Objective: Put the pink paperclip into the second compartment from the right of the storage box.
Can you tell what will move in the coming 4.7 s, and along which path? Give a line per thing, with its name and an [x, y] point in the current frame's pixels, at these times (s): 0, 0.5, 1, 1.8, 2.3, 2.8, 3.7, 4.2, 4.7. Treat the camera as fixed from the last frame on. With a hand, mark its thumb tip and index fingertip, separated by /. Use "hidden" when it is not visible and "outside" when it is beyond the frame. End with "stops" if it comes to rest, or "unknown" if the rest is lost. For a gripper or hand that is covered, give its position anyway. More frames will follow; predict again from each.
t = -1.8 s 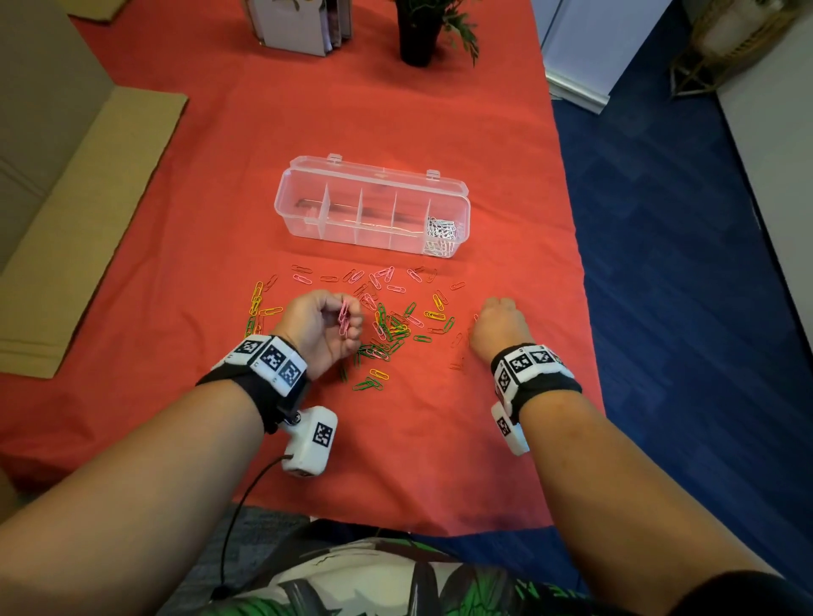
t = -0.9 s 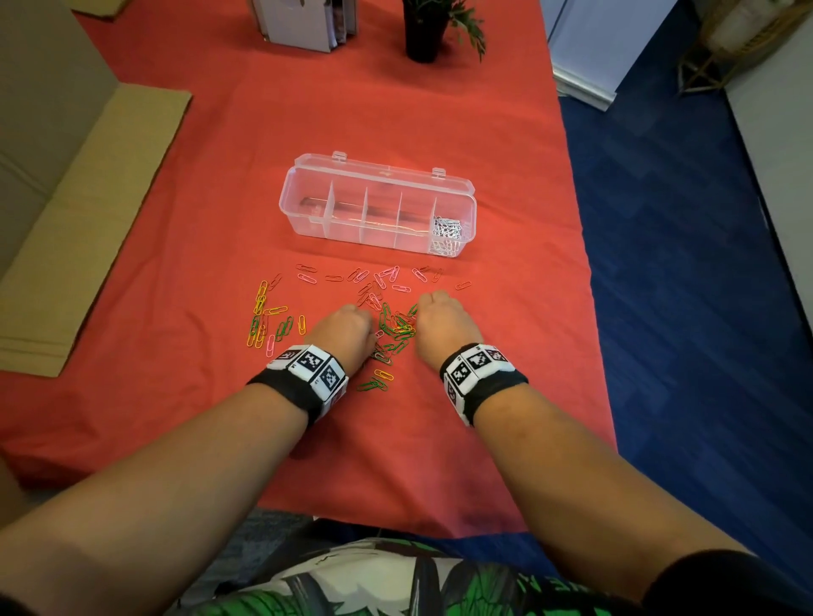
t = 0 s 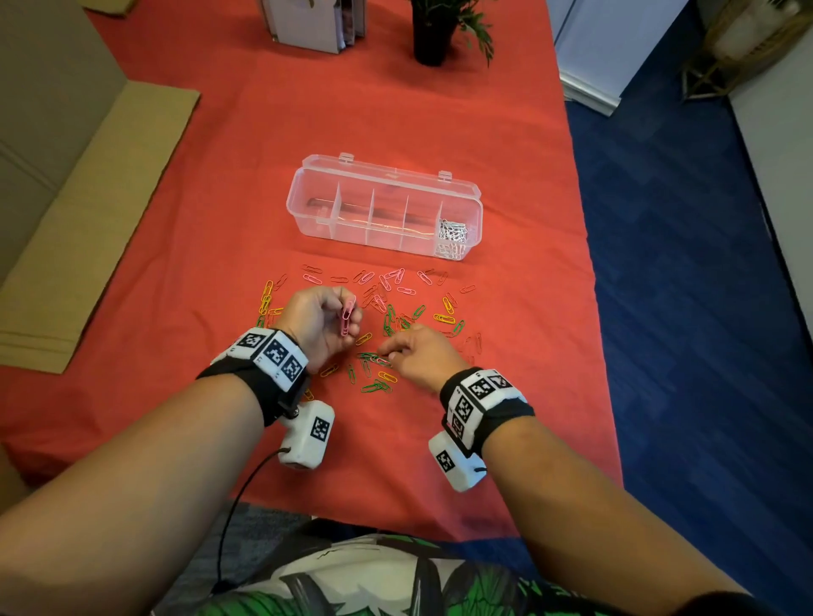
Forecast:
bunch of pink paperclips: [346, 318] hidden hidden hidden [401, 210] [422, 223] hidden hidden hidden
left hand: [343, 308]/[352, 307] [374, 340]/[371, 342] [360, 357]/[372, 344] [384, 324]/[383, 335] [412, 196]/[410, 191] [372, 218]/[382, 200] [363, 279]/[361, 271] [352, 283]/[342, 282] [348, 308]/[357, 300]
right hand: [393, 352]/[379, 349] [392, 367]/[394, 360] [393, 367]/[392, 354] [452, 328]/[447, 314] [489, 280]/[470, 262] [466, 209]/[442, 205] [410, 289]/[397, 274] [427, 282]/[415, 272] [411, 295]/[408, 280]

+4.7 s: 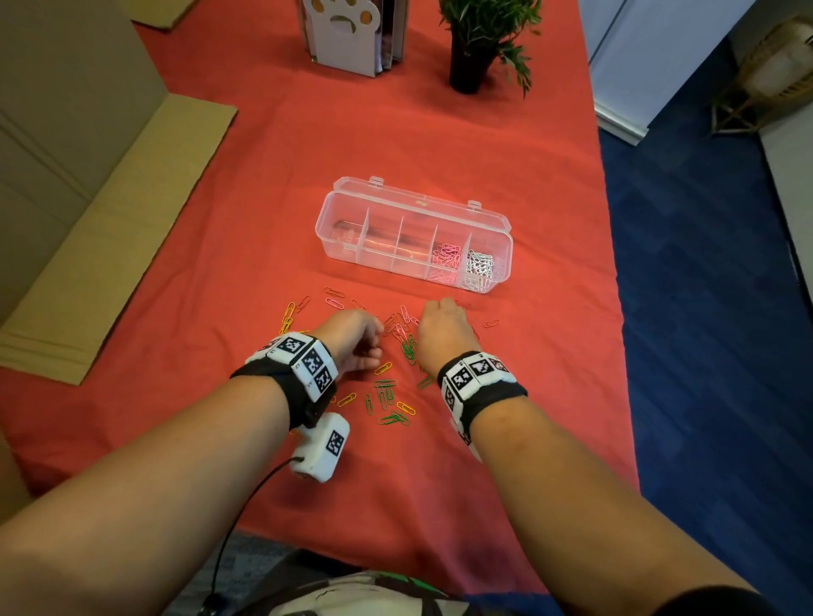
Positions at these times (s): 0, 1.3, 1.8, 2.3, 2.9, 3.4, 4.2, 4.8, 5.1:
bunch of pink paperclips: hidden hidden [390, 309] [374, 302] [353, 293] [367, 306] [387, 326] [423, 285] [444, 262]
bunch of pink paperclips: hidden hidden [438, 293] hidden hidden [404, 316] [430, 324] [452, 332] [493, 315]
left hand: [370, 338]/[380, 332] [404, 315]/[394, 314] [386, 301]/[389, 304] [320, 301]/[332, 290] [347, 295]/[350, 299] [375, 301]/[374, 312] [376, 327]/[376, 337] [397, 303]/[398, 306] [449, 248]/[453, 250]
right hand: [433, 327]/[431, 311] [453, 306]/[455, 301] [446, 299]/[434, 291] [438, 305]/[441, 291] [417, 303]/[416, 300] [415, 319]/[410, 319] [422, 350]/[416, 357] [450, 318]/[441, 306] [495, 325]/[484, 300]

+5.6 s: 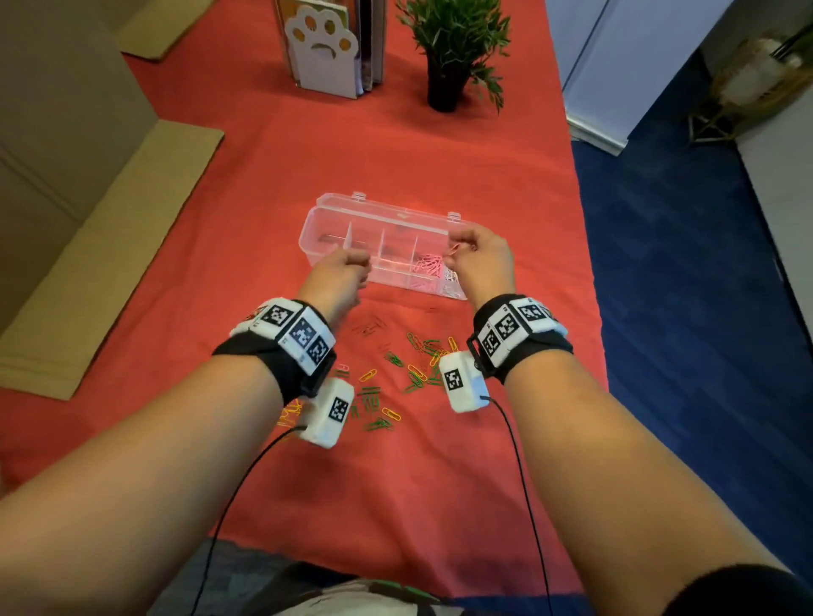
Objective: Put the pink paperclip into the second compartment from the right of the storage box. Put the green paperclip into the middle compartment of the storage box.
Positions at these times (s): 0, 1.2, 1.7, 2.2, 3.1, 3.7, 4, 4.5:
left hand: [365, 272]/[379, 254] [277, 366]/[282, 366] [395, 285]/[394, 284] [398, 276]/[404, 266] [374, 412]/[382, 406] [366, 421]/[368, 412] [363, 418]/[366, 403] [360, 401]/[366, 394]
right hand: [459, 254]/[439, 240] [361, 356]/[357, 356] [456, 308]/[448, 305] [468, 275]/[456, 266] [439, 390]/[434, 380] [441, 374]/[439, 387] [403, 404]/[394, 408] [413, 412]/[406, 399]

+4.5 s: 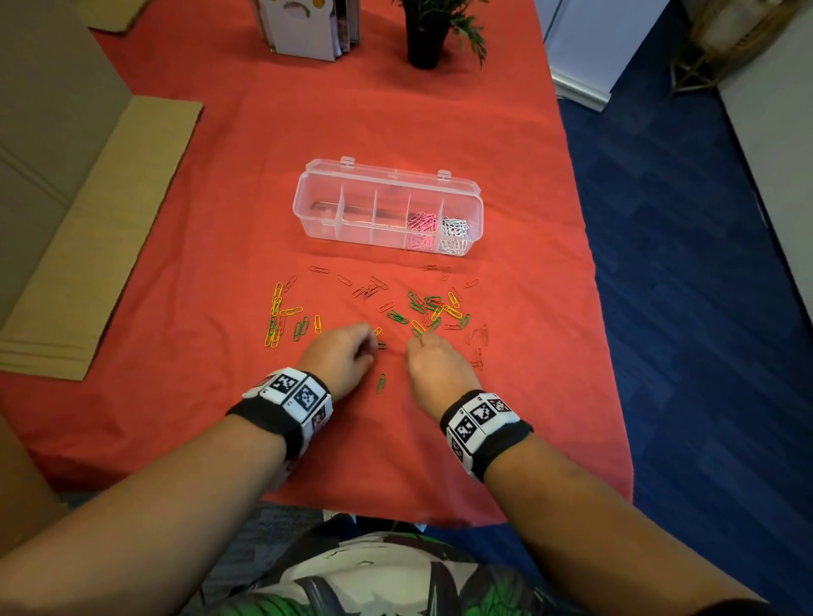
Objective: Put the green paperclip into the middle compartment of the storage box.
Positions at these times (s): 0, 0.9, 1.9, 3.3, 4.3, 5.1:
bunch of green paperclips: hidden hidden hidden [344, 338] [356, 347] [376, 334]
left hand: [370, 357]/[376, 350] [362, 373]/[357, 372] [361, 337]/[361, 351] [349, 329]/[355, 327] [368, 335]/[370, 335] [391, 386]/[376, 380]
right hand: [422, 363]/[414, 353] [436, 358]/[425, 344] [436, 318]/[428, 315] [420, 334]/[417, 337] [419, 344]/[415, 348] [473, 308]/[486, 303]

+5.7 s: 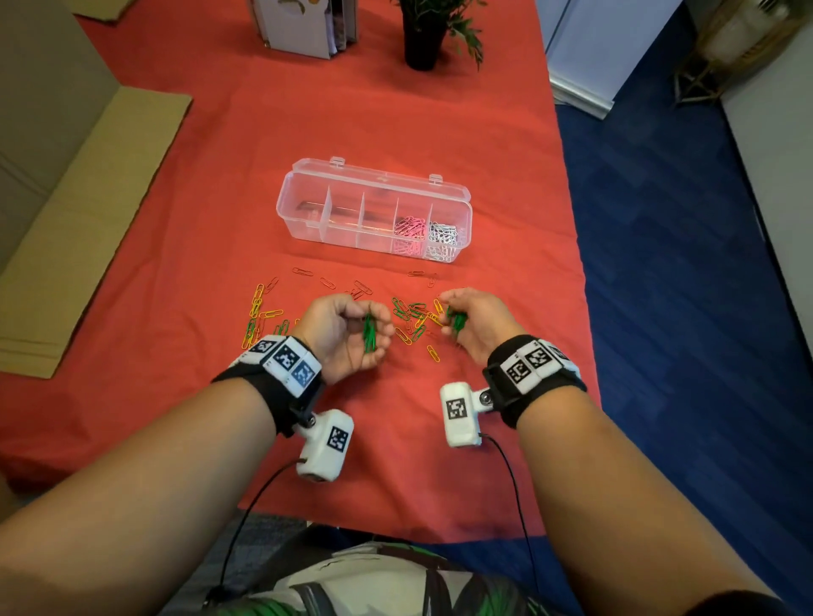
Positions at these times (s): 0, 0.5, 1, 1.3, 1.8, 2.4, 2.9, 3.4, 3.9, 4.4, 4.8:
bunch of green paperclips: [370, 333] hidden hidden hidden [371, 307] [365, 315] [359, 323] [353, 320] [369, 211] [371, 219] hidden
bunch of green paperclips: [457, 320] hidden hidden hidden [453, 318] hidden hidden hidden [448, 277] [409, 220] [359, 217]
left hand: [368, 313]/[384, 319] [395, 311]/[394, 305] [392, 315]/[388, 305] [387, 307]/[378, 309] [379, 282]/[389, 290] [390, 314]/[390, 310] [362, 305]/[373, 309] [357, 298]/[373, 299] [373, 174]/[366, 172] [293, 269]/[299, 255] [249, 312]/[257, 306]
right hand: [450, 305]/[442, 299] [446, 315]/[428, 316] [418, 318]/[420, 305] [428, 308]/[425, 305] [448, 301]/[441, 309] [429, 336]/[436, 318] [441, 330]/[439, 325] [446, 308]/[440, 305] [448, 262]/[436, 258] [405, 202]/[398, 201] [371, 204]/[364, 188]

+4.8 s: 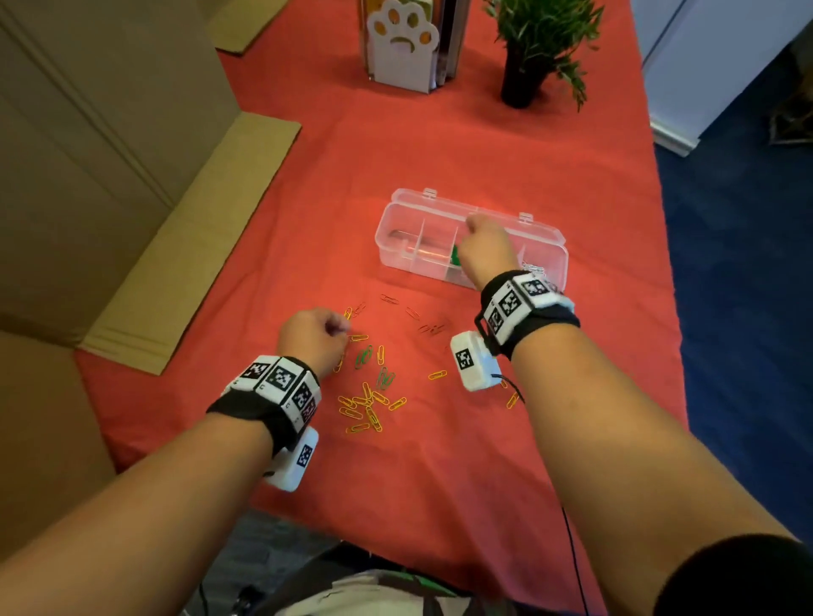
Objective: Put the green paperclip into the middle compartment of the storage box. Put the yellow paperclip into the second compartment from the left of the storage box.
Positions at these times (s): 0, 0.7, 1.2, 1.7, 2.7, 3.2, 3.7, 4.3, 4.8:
small bunch of green paperclips: [385, 378] [405, 381] [420, 382] hidden hidden [488, 336] [554, 278] hidden hidden
left hand: [341, 336]/[348, 330] [359, 362]/[357, 352] [341, 333]/[355, 337] [339, 350]/[331, 345] [319, 337]/[325, 333] [399, 288]/[408, 292] [449, 241]/[454, 236] [426, 364]/[434, 356] [441, 374]/[450, 371]
right hand: [472, 244]/[463, 226] [408, 372]/[406, 352] [432, 365]/[428, 366] [427, 384]/[418, 367] [377, 351]/[373, 335] [478, 322]/[475, 316] [546, 284]/[528, 279] [539, 296]/[521, 299] [512, 397]/[523, 393]

